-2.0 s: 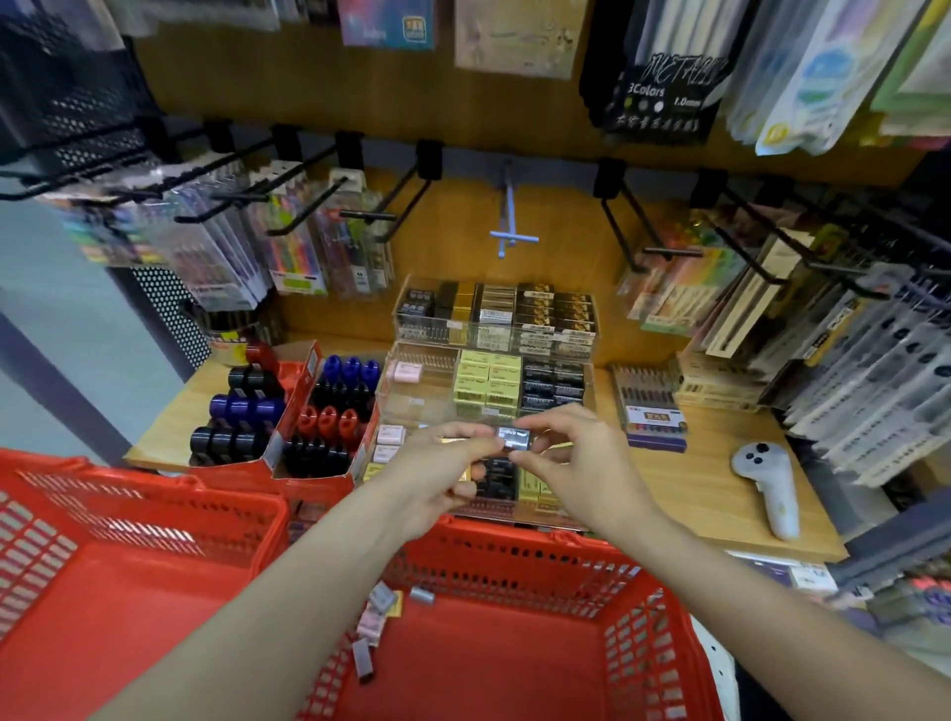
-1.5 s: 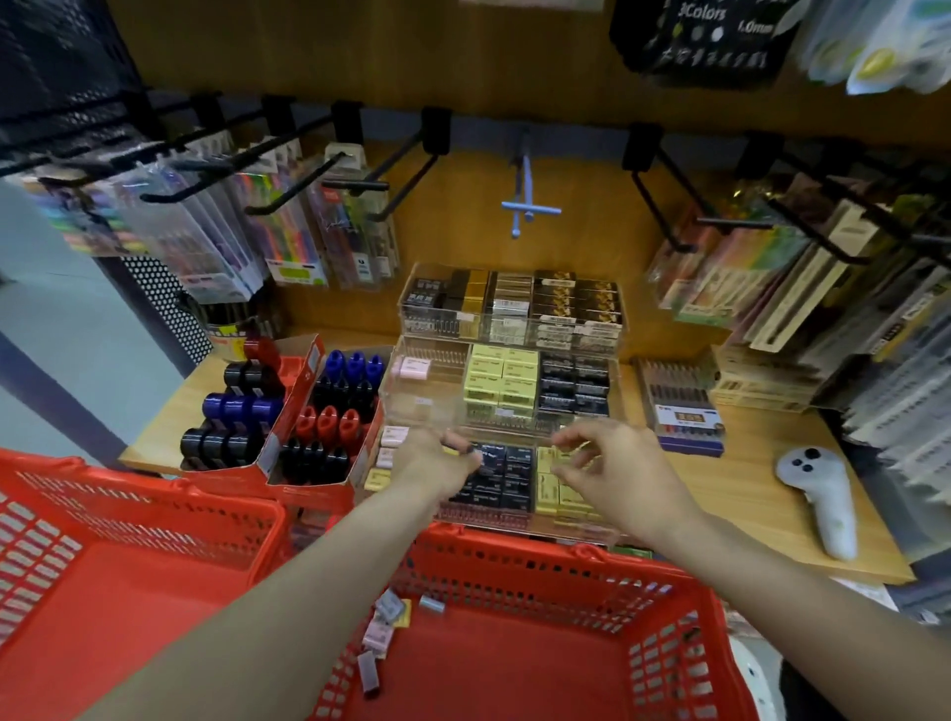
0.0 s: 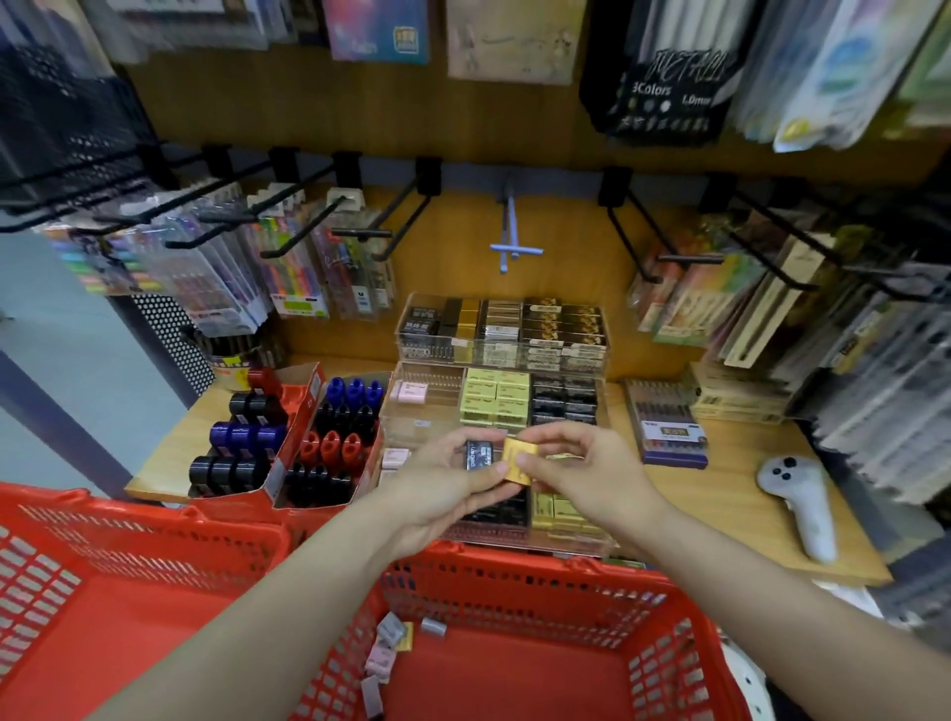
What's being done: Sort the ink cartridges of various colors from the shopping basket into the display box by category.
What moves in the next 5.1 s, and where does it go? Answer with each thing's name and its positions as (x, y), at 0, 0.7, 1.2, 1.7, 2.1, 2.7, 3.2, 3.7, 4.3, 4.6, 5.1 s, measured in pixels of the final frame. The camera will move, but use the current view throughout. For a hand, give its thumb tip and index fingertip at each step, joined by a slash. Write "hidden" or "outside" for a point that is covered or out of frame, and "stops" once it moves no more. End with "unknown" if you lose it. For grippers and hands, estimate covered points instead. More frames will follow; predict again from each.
black cartridge box: (478, 455) (546, 434) (598, 407) (581, 409) hidden hidden hidden hidden hidden hidden hidden
golden yellow cartridge box: (519, 459) (604, 446) (621, 411) (619, 406) (537, 437) (453, 384) (408, 424) stops
light blue cartridge box: (432, 626) (432, 626) (432, 626) (432, 626) (432, 626) (432, 626) (432, 626) (432, 626) (432, 626) (429, 636) (408, 707)
left hand: (508, 473)/(511, 439) (548, 429)/(542, 417) (553, 462)/(539, 403) (553, 449)/(531, 396) (521, 435)/(513, 420) (415, 455)/(405, 397) (382, 444)/(392, 397) (398, 504)/(406, 489) outside/(390, 656) outside/(388, 701) (398, 681)/(425, 691)
right hand: (516, 456)/(514, 439) (535, 459)/(547, 427) (594, 413)/(598, 393) (591, 411)/(603, 383) (508, 466)/(518, 413) (448, 395)/(450, 367) (421, 409)/(412, 405) (463, 493)/(432, 491) (462, 669)/(429, 622) (431, 649)/(416, 630) outside/(410, 717)

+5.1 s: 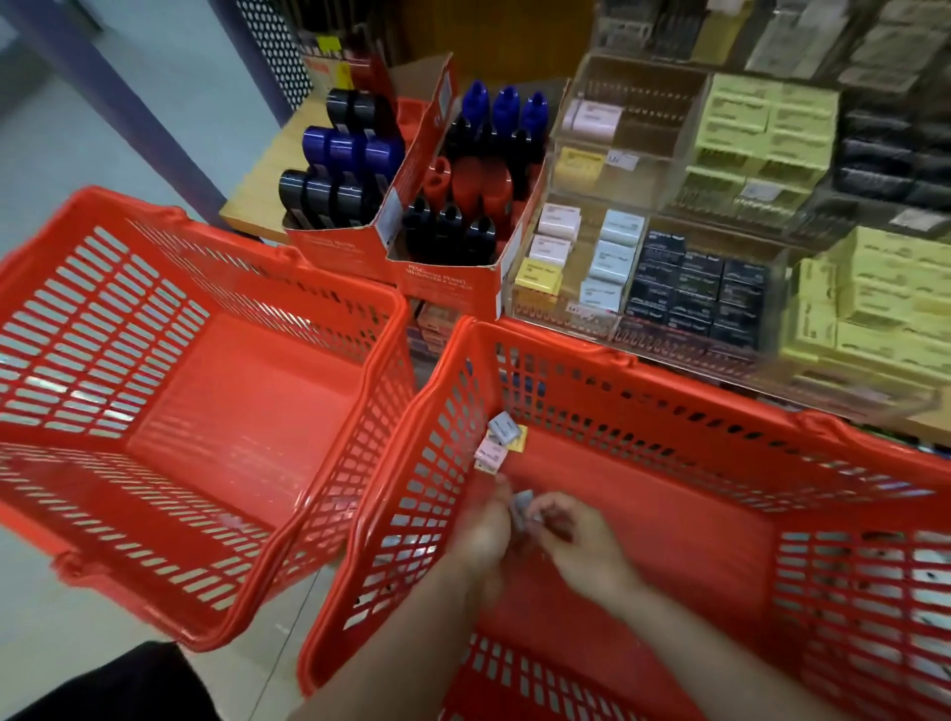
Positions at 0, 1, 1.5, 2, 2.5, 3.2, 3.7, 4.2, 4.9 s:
light blue cartridge box: (504, 428) (518, 462) (541, 478) (606, 465) (539, 455) (718, 135) (682, 63) (647, 115) hidden
light blue cartridge box: (522, 508) (479, 511) (497, 527) (526, 476) (576, 374) (652, 218) (531, 135) (540, 145) (559, 114)
pink cartridge box: (492, 452) (514, 474) (521, 477) (497, 503) (510, 499) (642, 248) hidden hidden (536, 164)
left hand: (512, 482)/(543, 501) (505, 515)/(496, 491) (506, 472)/(524, 488) (500, 392)/(552, 429) (535, 420)/(555, 426) (716, 134)/(732, 142) (555, 128)/(580, 104) (573, 137)/(600, 116) (560, 120)/(569, 79)
right hand: (528, 526)/(524, 520) (516, 484)/(515, 458) (523, 480)/(522, 471) (610, 505)/(655, 473) (551, 493)/(573, 426) (710, 180)/(744, 98) (685, 51)/(701, 33) (634, 95)/(659, 101) (633, 109)/(625, 74)

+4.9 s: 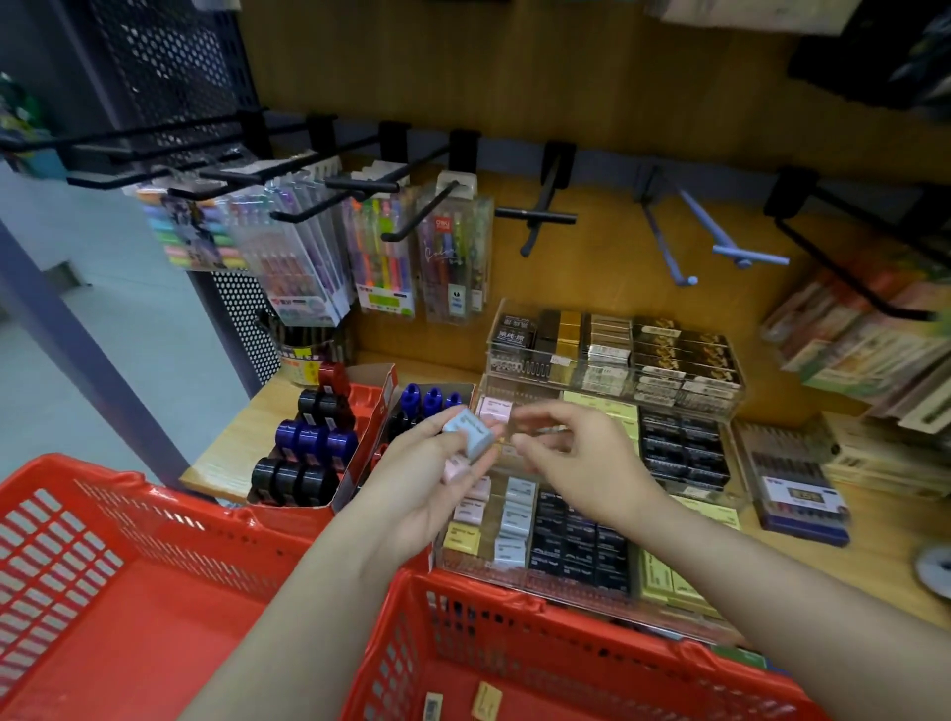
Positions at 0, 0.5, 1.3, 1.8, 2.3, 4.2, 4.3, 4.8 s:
light blue cartridge box: (468, 433) (534, 408) stops
pink cartridge box: (455, 467) (450, 472) (457, 478) (498, 431) (533, 429) (498, 400) stops
golden yellow cartridge box: (486, 702) (486, 702) (486, 702) (486, 702) (486, 702) (486, 702) (486, 702) outside
left hand: (469, 439)/(473, 410) (467, 434)/(462, 407) (470, 442)/(476, 420) (507, 441)/(506, 401) (523, 417)/(530, 411) outside outside outside
right hand: (512, 437)/(506, 414) (534, 408)/(537, 392) (502, 432)/(506, 420) (512, 454)/(511, 422) (528, 435)/(519, 412) outside/(465, 683) outside/(461, 684) outside/(480, 714)

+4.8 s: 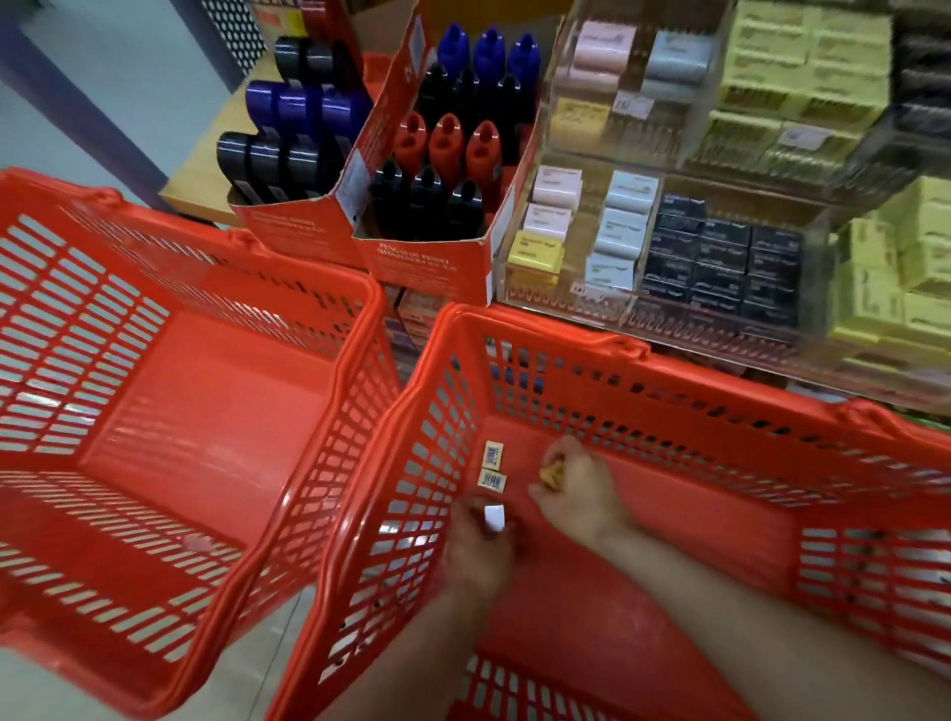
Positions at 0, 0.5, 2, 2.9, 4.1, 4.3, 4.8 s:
pale yellow barcoded box: (492, 455) (492, 455) (559, 496) hidden outside outside (932, 210)
pale yellow barcoded box: (492, 480) (493, 492) (486, 512) hidden (830, 203) (828, 194) (786, 199)
left hand: (517, 532)/(497, 517) (502, 521)/(501, 509) (513, 494)/(517, 519) unknown
right hand: (532, 487)/(543, 463) (496, 493)/(504, 458) (549, 514)/(556, 481) unknown

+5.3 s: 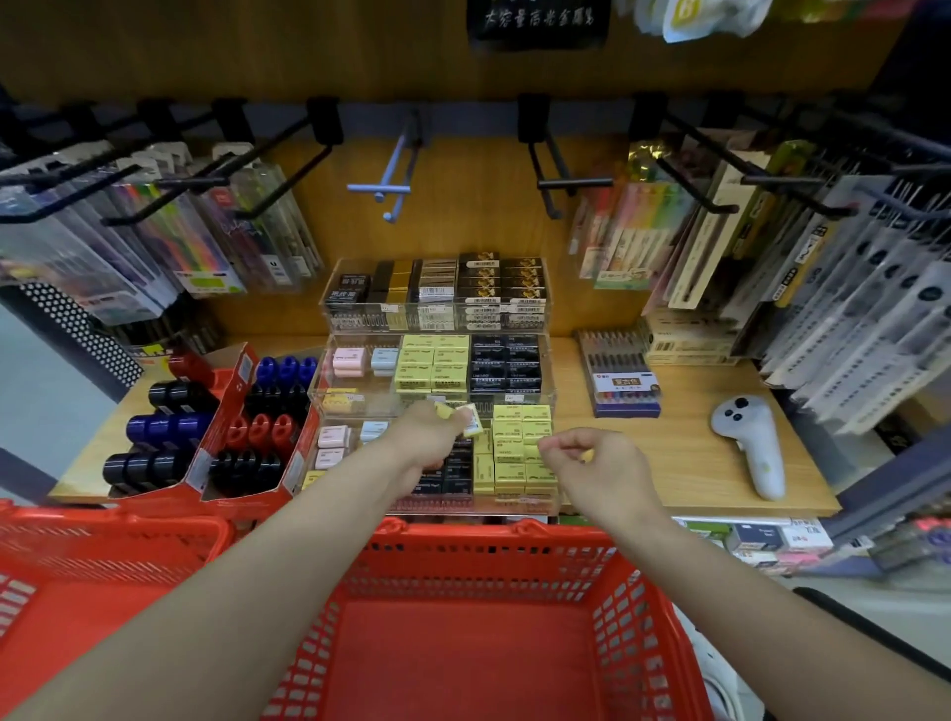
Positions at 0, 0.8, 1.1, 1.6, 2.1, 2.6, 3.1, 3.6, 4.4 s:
golden yellow cartridge box: hidden (561, 426) (545, 430) (537, 416) (579, 413) (574, 415) (567, 417) (628, 450) hidden
pale yellow barcoded box: (470, 419) (484, 408) (478, 410) (466, 410) (482, 430) (482, 438) stops
pale yellow barcoded box: (444, 410) (431, 422) (439, 413) (436, 408) (454, 421) (457, 426) (475, 429) (528, 455) (550, 460)
left hand: (469, 402)/(441, 403) (463, 411)/(477, 422) (477, 404)/(489, 414) (468, 406)/(465, 417) (482, 412)/(440, 406) (481, 417)/(442, 406) (514, 435)/(478, 451) (501, 436)/(514, 458) (454, 474)/(462, 458)
right hand: (544, 440)/(538, 448) (481, 416)/(498, 389) (465, 434)/(493, 407) (479, 435)/(487, 382) (535, 407)/(536, 405) (513, 449)/(523, 410) (496, 403)/(498, 417) (542, 417)/(540, 470) (548, 461)/(562, 446)

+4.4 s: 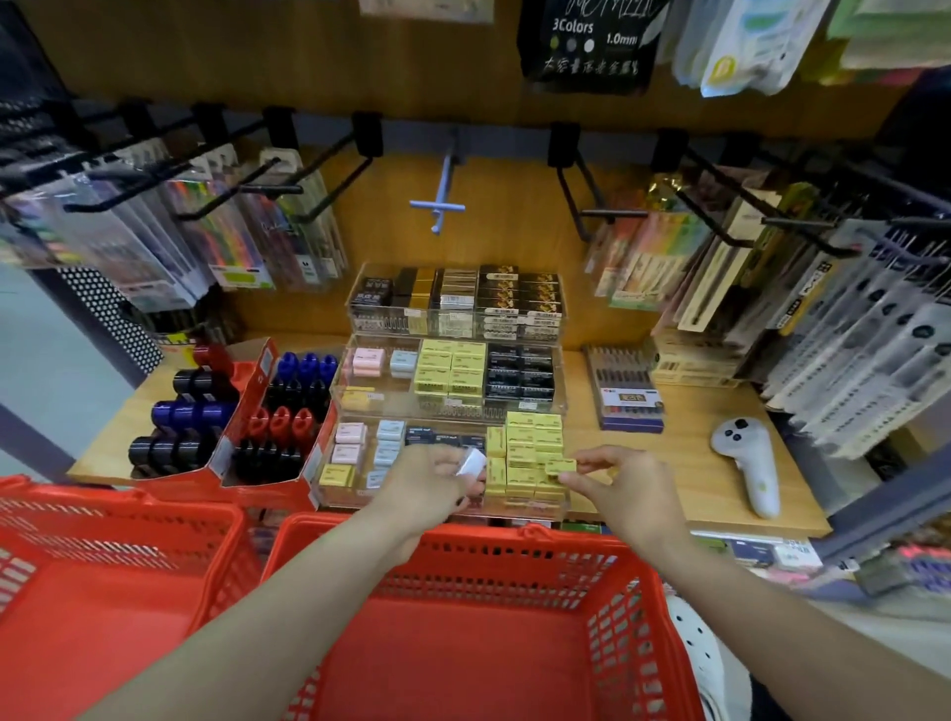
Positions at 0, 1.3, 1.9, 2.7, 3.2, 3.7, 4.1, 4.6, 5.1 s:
golden yellow cartridge box: hidden hidden hidden hidden (456, 437) (390, 453) (372, 361) (360, 384) (352, 384)
white and black slim box: (471, 464) (495, 450) (464, 294) (456, 305) stops
left hand: (470, 474)/(477, 460) (488, 467)/(484, 426) (426, 342)/(406, 294) (425, 352)/(404, 297) (452, 441)/(459, 431) (402, 434)/(401, 415) (339, 419)/(339, 366) (331, 411)/(335, 360) (334, 419)/(337, 363)
right hand: (559, 468)/(572, 454) (504, 465)/(503, 437) (466, 296)/(478, 282) (471, 324)/(479, 285) (441, 473)/(444, 421) (399, 472)/(376, 425) (372, 368)/(379, 351) (385, 375)/(378, 370) (375, 377)/(363, 343)

